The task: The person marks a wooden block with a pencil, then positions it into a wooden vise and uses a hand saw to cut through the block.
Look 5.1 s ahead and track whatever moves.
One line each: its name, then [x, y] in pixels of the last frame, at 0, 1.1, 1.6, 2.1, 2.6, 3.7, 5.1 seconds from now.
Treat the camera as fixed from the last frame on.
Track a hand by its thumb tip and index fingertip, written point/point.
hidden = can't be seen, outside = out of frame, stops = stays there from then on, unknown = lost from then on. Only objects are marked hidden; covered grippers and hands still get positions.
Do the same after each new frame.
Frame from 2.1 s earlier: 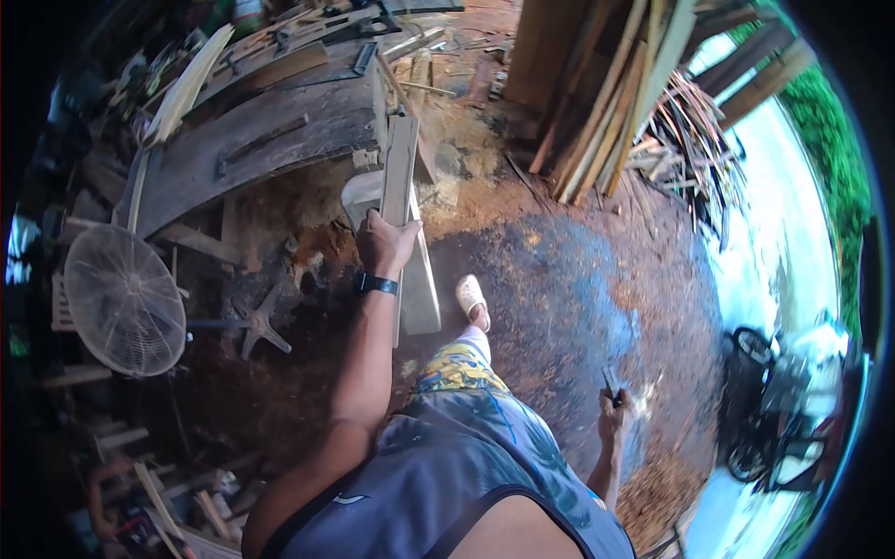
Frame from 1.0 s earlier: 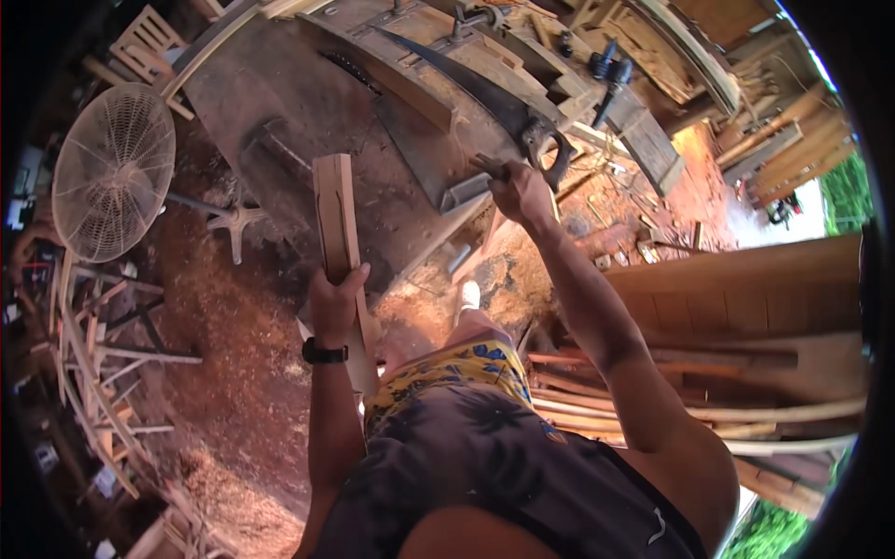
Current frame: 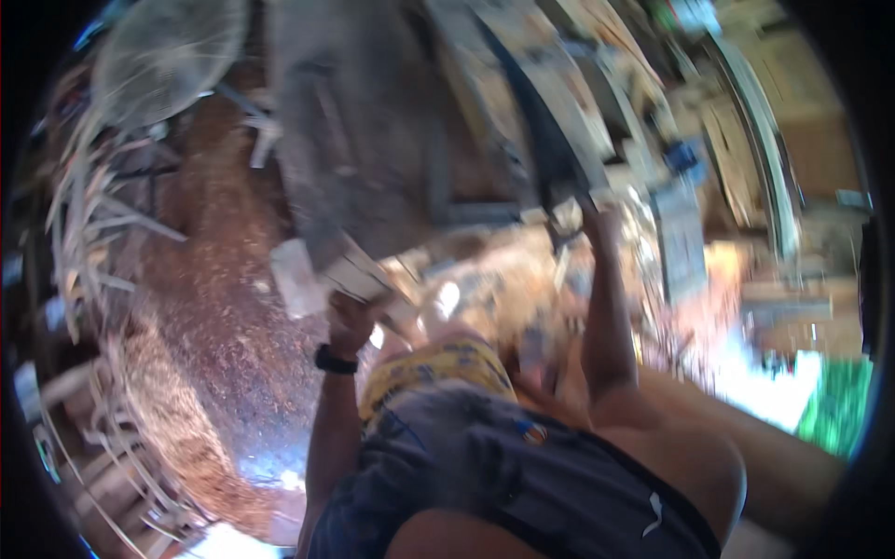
long wooden block with pencil marks: [366, 284] [203, 427] [130, 435] [99, 427] hidden [47, 360] [40, 321]
hand saw with dark blade: [543, 133] [530, 134] [59, 264] [37, 341] [43, 420] [27, 331] [57, 273]
left hand: [390, 290]/[386, 283] [216, 438]/[211, 426] [135, 436]/[136, 434] [100, 425]/[100, 422] [80, 410]/[80, 408] [48, 357]/[48, 356] [41, 318]/[41, 318]
right hand: [588, 209]/[595, 203] [553, 242]/[565, 201] [83, 336]/[74, 319] [42, 371]/[39, 363] unknown

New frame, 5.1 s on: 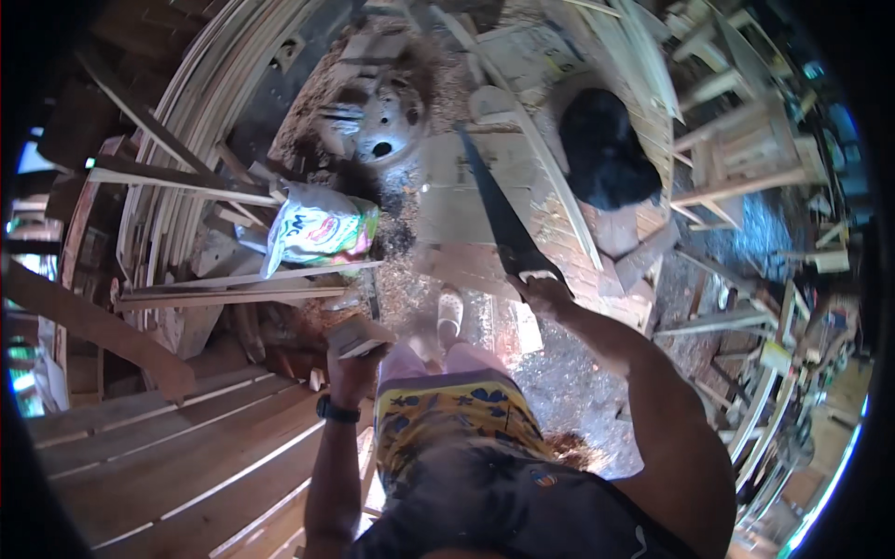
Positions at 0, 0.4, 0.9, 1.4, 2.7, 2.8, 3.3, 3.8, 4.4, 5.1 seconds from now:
long wooden block with pencil marks: [359, 338] [444, 240] [391, 167] [412, 173] [385, 98] [383, 94] [372, 85] stops
hand saw with dark blade: [506, 224] [500, 192] stops
metal vise handle bar: hidden hidden [322, 164] hidden hidden hidden hidden [332, 162] [358, 183] [380, 203]
left hand: [388, 343]/[382, 336] [422, 238]/[418, 219] [345, 172]/[350, 175] [328, 170]/[331, 177] [370, 206]/[371, 206] [372, 205]/[373, 203] [383, 197]/[392, 195] [326, 176]/[343, 173] [362, 194]/[359, 200] [389, 203]/[393, 212]
right hand: [530, 292]/[510, 272] [475, 275]/[477, 231] [388, 172]/[403, 161] [407, 178]/[429, 172] [378, 99]/[404, 85] [375, 93]/[403, 80] [359, 88]/[390, 68] [377, 93]/[383, 74] stops

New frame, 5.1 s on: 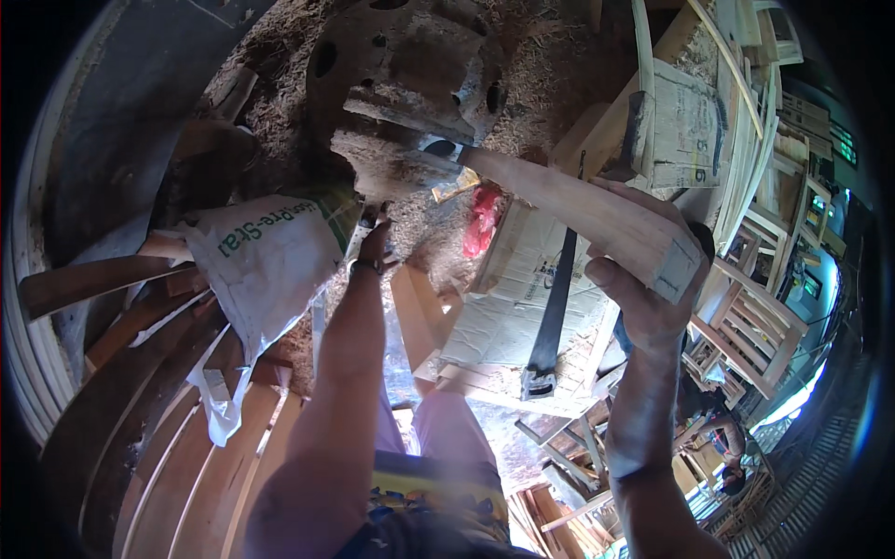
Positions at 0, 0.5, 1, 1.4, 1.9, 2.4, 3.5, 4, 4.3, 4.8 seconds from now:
long wooden block with pencil marks: [594, 217] [607, 222] [606, 221] [589, 223] [592, 237] [609, 241] [597, 230] [544, 207] [563, 187] [560, 207]
metal vise handle bar: [372, 217] [373, 217] [371, 211] [374, 240] [320, 213] [324, 213] [383, 237] [379, 223] [374, 221] [352, 212]
left hand: [381, 209]/[379, 213] [385, 208]/[375, 201] [392, 199]/[392, 197] [359, 232]/[368, 232] [267, 202]/[311, 194] [346, 200]/[354, 202] [382, 224]/[390, 231] [429, 229]/[432, 234] [389, 207]/[397, 209] [339, 187]/[341, 183]
right hand: [584, 268]/[623, 182] [588, 291]/[630, 199] [592, 297]/[638, 208] [585, 295]/[626, 209] [596, 310]/[638, 217] [612, 314]/[652, 218] [615, 308]/[653, 213] [538, 263]/[567, 177] [544, 234]/[571, 151] [548, 251]/[581, 154]

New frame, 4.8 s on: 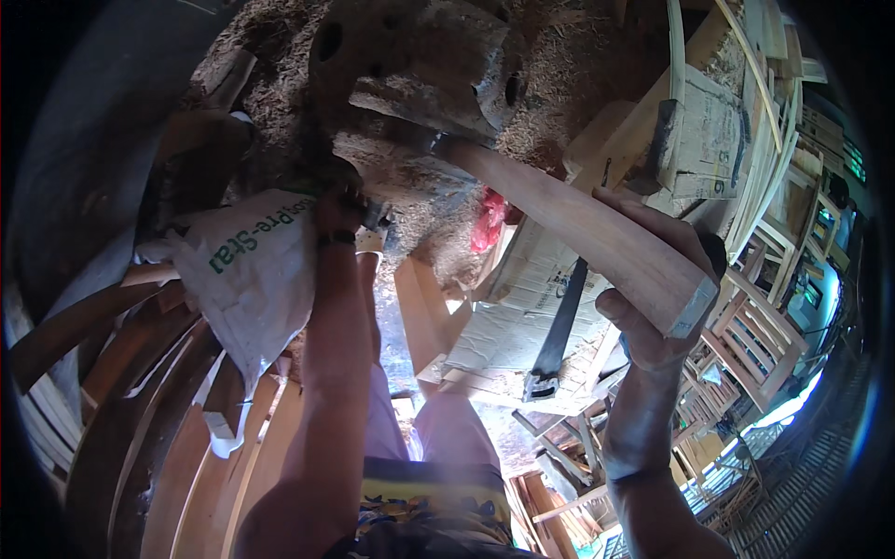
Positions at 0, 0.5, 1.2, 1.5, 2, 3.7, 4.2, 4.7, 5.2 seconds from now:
long wooden block with pencil marks: [587, 228] [562, 220] [504, 167] [509, 165] [482, 174] hidden hidden hidden [518, 130]
hand saw with dark blade: [565, 310] [565, 310] [565, 310] [565, 310] [555, 301] [550, 335] [564, 481] [570, 517] [546, 462]
metal vise handle bar: [357, 207] [341, 237] [362, 248] [379, 228] [410, 251] hidden hidden hidden hidden
left hand: [343, 179]/[345, 176] [342, 239]/[344, 220] [364, 239]/[364, 249] [406, 264]/[399, 263] [426, 241]/[405, 231] unknown
right hand: [584, 306]/[633, 196] [580, 289]/[623, 199] [618, 292]/[626, 211] [607, 251]/[604, 201] [554, 360]/[576, 354] [521, 393]/[527, 392] [531, 527]/[537, 511] outside outside

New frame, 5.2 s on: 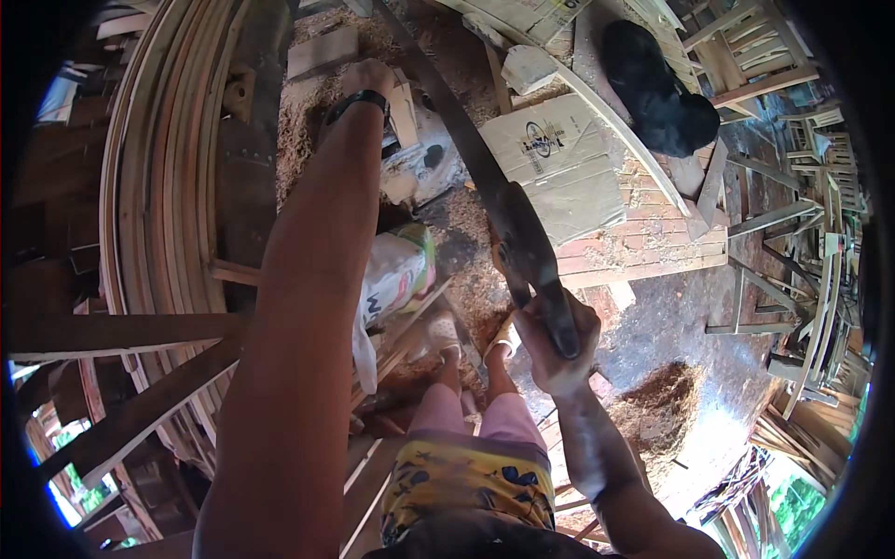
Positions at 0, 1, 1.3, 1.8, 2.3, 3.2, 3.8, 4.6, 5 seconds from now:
hand saw with dark blade: [482, 170] [495, 257] [476, 209] [504, 261] [502, 256] [468, 179] [468, 194] [430, 118] [475, 204]
right hand: [520, 313]/[530, 308] [527, 377]/[536, 377] [503, 310]/[510, 310] [547, 397]/[552, 399] [531, 361]/[536, 358] [504, 287]/[509, 286] [496, 282]/[505, 291] [460, 216]/[470, 223] [507, 303]/[514, 312]

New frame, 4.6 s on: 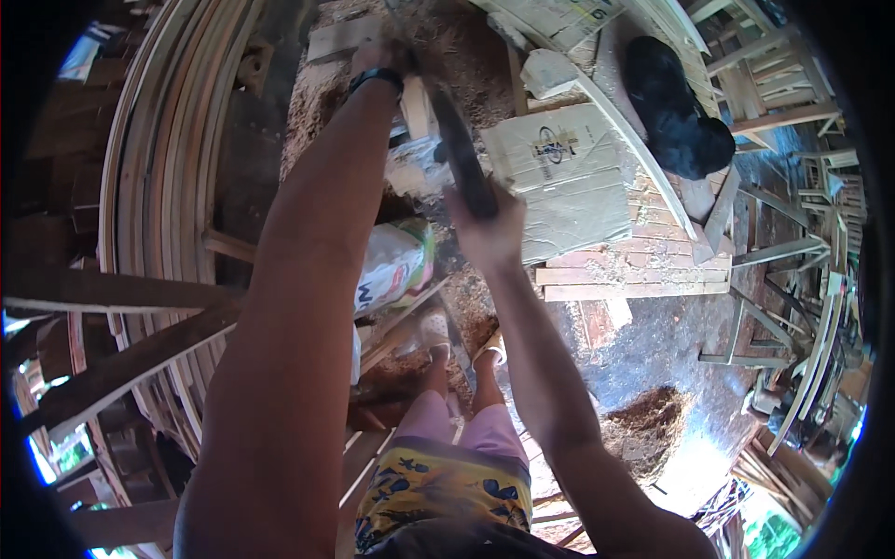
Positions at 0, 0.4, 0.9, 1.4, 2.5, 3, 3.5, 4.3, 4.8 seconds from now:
hand saw with dark blade: [439, 105] [478, 200] [500, 256] [497, 258] [450, 142] [430, 86] [475, 194] [436, 109] [452, 149]
right hand: [460, 210]/[470, 218] [500, 305]/[506, 315] [527, 389]/[532, 391] [519, 382]/[524, 378] [473, 246]/[481, 250] [451, 183]/[461, 190] [494, 293]/[501, 301] [457, 204]/[467, 213] [479, 250]/[486, 253]

